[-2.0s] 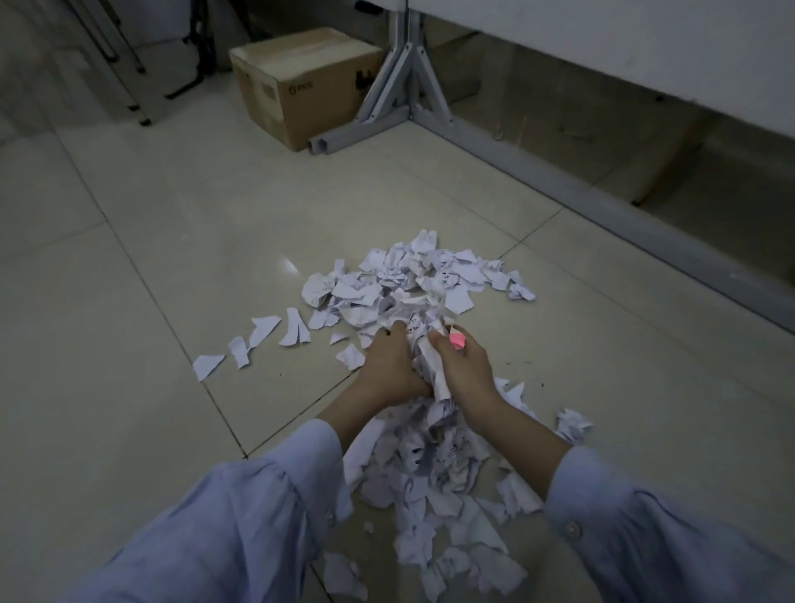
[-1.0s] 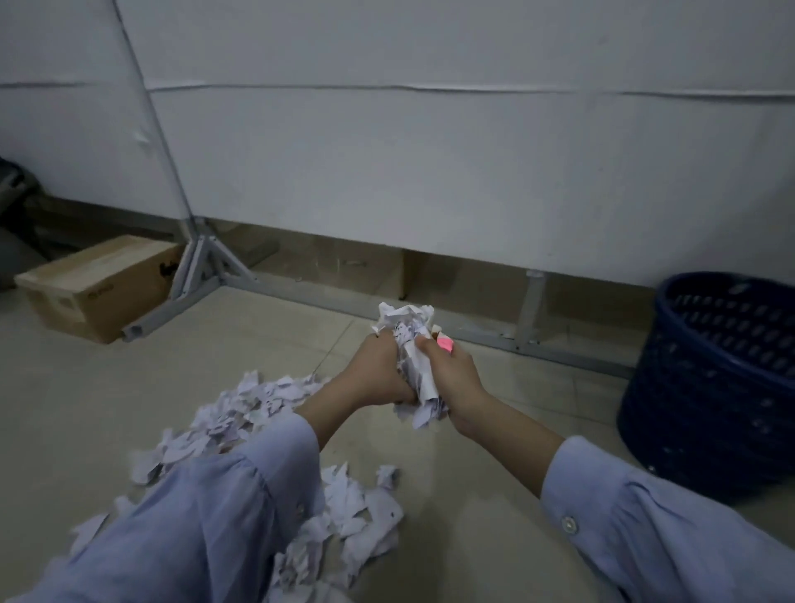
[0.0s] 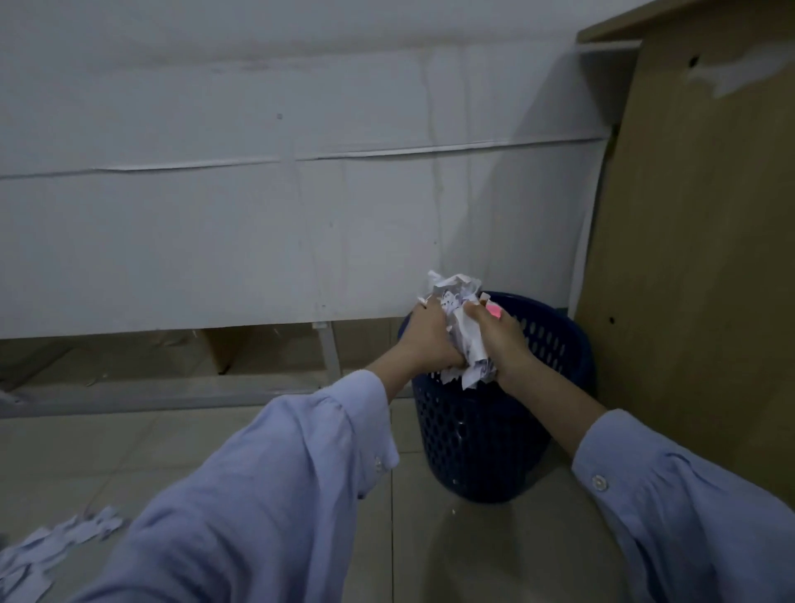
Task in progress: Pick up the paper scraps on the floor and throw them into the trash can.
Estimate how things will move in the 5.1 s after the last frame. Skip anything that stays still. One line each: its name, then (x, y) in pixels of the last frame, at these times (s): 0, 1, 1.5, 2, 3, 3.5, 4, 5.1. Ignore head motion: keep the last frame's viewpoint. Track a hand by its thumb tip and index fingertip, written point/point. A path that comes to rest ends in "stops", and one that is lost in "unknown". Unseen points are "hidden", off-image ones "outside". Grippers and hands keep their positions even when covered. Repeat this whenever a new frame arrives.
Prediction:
bunch of white paper scraps with a pink bit: (462, 326) (485, 383) hidden hidden hidden hidden hidden hidden
left hand: (466, 349)/(459, 323) (458, 373)/(456, 360) (413, 372)/(401, 337) (164, 471)/(159, 436) outside outside outside outside
right hand: (466, 305)/(460, 308) (488, 335)/(484, 347) (440, 322)/(461, 305) (242, 434)/(253, 391) outside/(124, 592) outside outside outside

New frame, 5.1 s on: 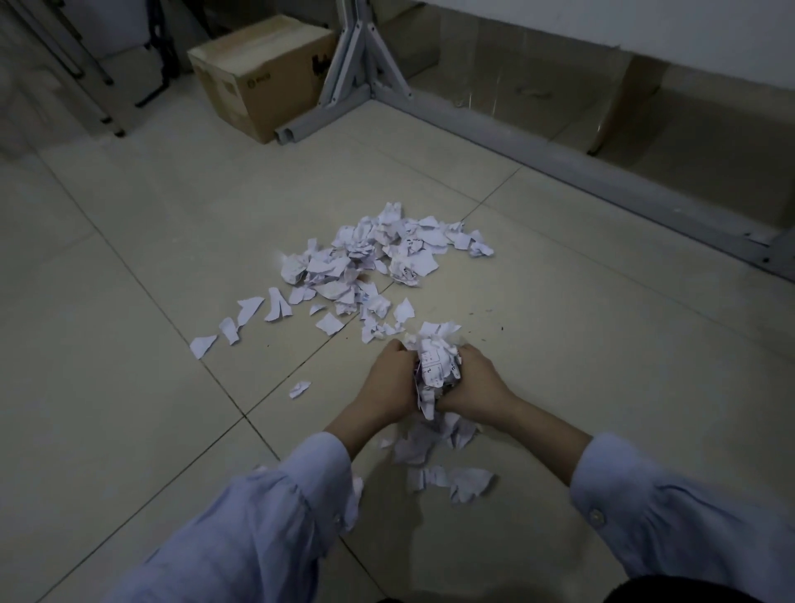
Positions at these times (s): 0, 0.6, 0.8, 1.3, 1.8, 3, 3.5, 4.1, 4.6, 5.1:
bunch of white paper scraps: (435, 367) (560, 266) (658, 222) outside outside hidden hidden hidden hidden hidden
left hand: (431, 374)/(426, 383) (602, 299)/(584, 281) (732, 261)/(698, 227) outside outside outside outside (494, 236)/(488, 176) (326, 293)/(312, 248) (248, 328)/(221, 295)
right hand: (430, 402)/(427, 371) (588, 311)/(588, 265) (734, 274)/(740, 238) outside outside outside outside (639, 282)/(654, 223) (492, 283)/(507, 230) (414, 280)/(425, 231)

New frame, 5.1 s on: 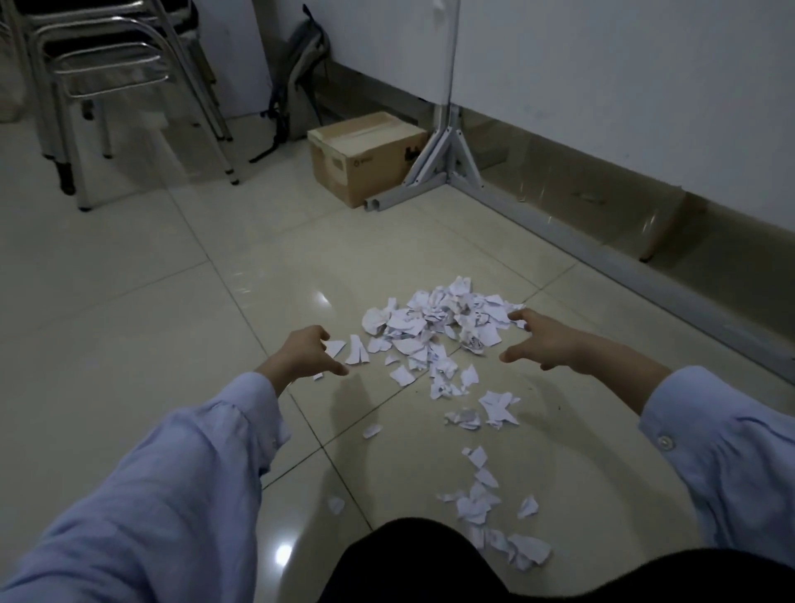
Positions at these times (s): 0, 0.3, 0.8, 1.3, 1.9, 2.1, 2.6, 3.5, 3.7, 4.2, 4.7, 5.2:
bunch of white paper scraps: (432, 323) (432, 323) (432, 323) (426, 328) (429, 351) (433, 354) (447, 340) (620, 327) (701, 345) outside outside outside
left hand: (349, 370)/(325, 338) (328, 379)/(297, 353) (344, 368)/(302, 349) (414, 353)/(377, 301) (430, 366)/(416, 318) (433, 367)/(422, 334) (447, 358)/(440, 341) (625, 364)/(618, 336) (706, 387)/(707, 361) outside outside outside
right hand: (497, 354)/(506, 313) (489, 351)/(497, 314) (500, 307)/(531, 292) (454, 314)/(467, 287) (435, 361)/(434, 313) (437, 360)/(434, 320) (451, 353)/(450, 325) (626, 354)/(633, 318) (706, 383)/(721, 339) outside outside outside

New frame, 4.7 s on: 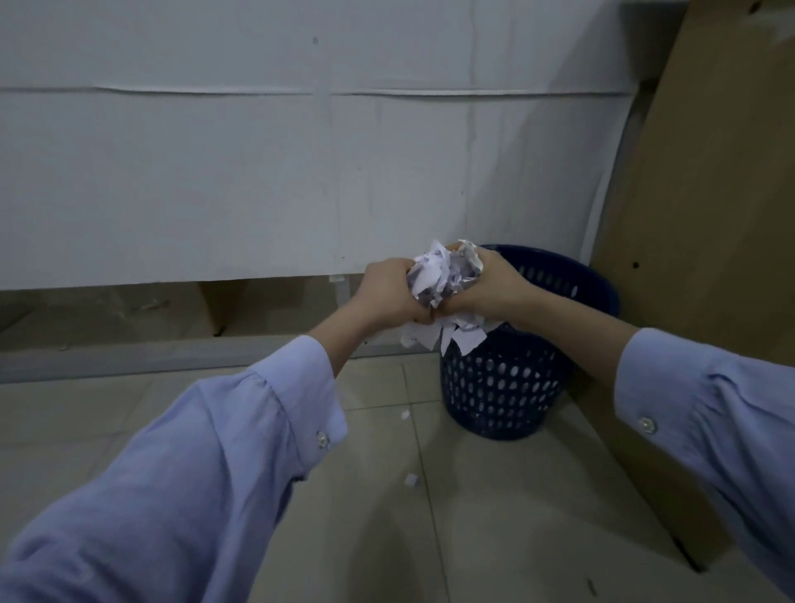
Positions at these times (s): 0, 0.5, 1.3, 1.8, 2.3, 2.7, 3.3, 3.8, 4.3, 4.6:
bunch of white paper scraps: (443, 276) (518, 265) (516, 297) hidden hidden hidden hidden hidden hidden hidden
small white paper scrap: (290, 473) (290, 473) (290, 473) (290, 473) (290, 473) (290, 473) (290, 473) (319, 480) (349, 486) (407, 484)
crumpled white paper scrap: hidden (481, 330) (482, 461) (482, 461) (482, 461) (482, 461) (473, 462) (467, 464) (426, 448) (419, 448)
left hand: (434, 320)/(425, 295) (506, 294)/(495, 278) (500, 307)/(491, 293) (496, 310)/(493, 292) (464, 297)/(464, 276) (360, 351)/(353, 333) (294, 482)/(285, 467) (290, 491)/(292, 456) (345, 485)/(350, 478) (407, 481)/(403, 472)
right hand: (432, 313)/(431, 275) (505, 281)/(518, 272) (503, 316)/(510, 293) (522, 304)/(515, 288) (500, 287)/(491, 279) (415, 348)/(406, 345) (416, 467)/(409, 451) (462, 475)/(458, 439) (423, 460)/(420, 447) (412, 458)/(414, 447)

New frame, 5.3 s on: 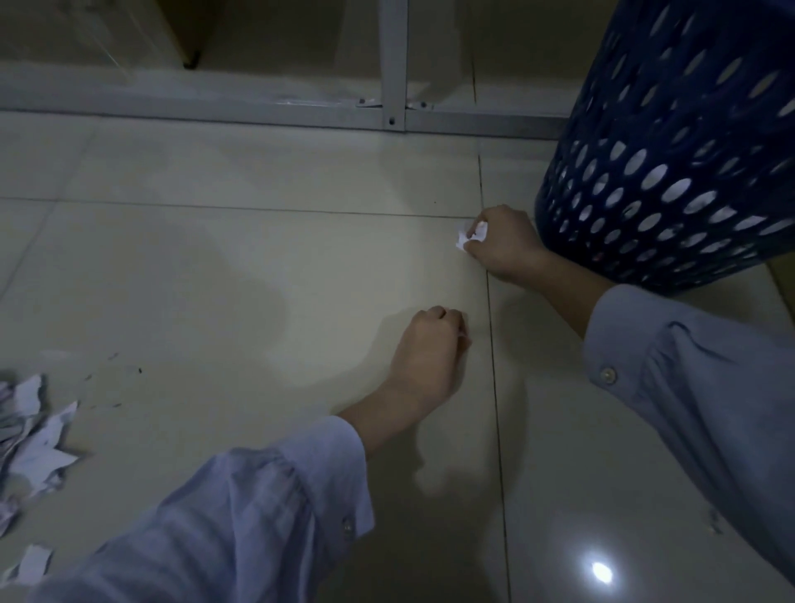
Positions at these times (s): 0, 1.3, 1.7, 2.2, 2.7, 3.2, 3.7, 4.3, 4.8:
small white paper scrap: (463, 334) outside outside hidden hidden hidden hidden hidden hidden
crumpled white paper scrap: (473, 234) outside outside hidden hidden hidden hidden hidden hidden
left hand: (461, 329)/(455, 330) outside outside outside (300, 357)/(292, 296) (89, 592)/(55, 532) outside outside outside
right hand: (460, 235)/(472, 244) outside outside outside (348, 217)/(318, 205) (156, 490)/(140, 453) outside/(142, 511) outside/(52, 591) outside

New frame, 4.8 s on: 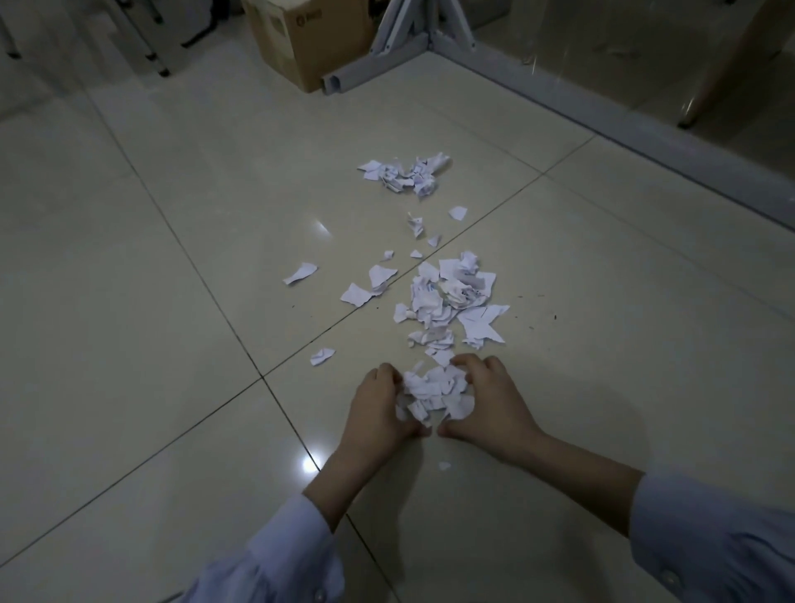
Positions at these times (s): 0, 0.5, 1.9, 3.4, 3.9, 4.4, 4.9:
bunch of white paper scraps: (450, 301) (437, 308) (472, 330) hidden hidden hidden hidden
left hand: (431, 427)/(401, 389) (416, 352)/(366, 293) (453, 349)/(453, 339) unknown
right hand: (438, 429)/(448, 361) (453, 347)/(469, 245) (468, 340)/(472, 339) unknown

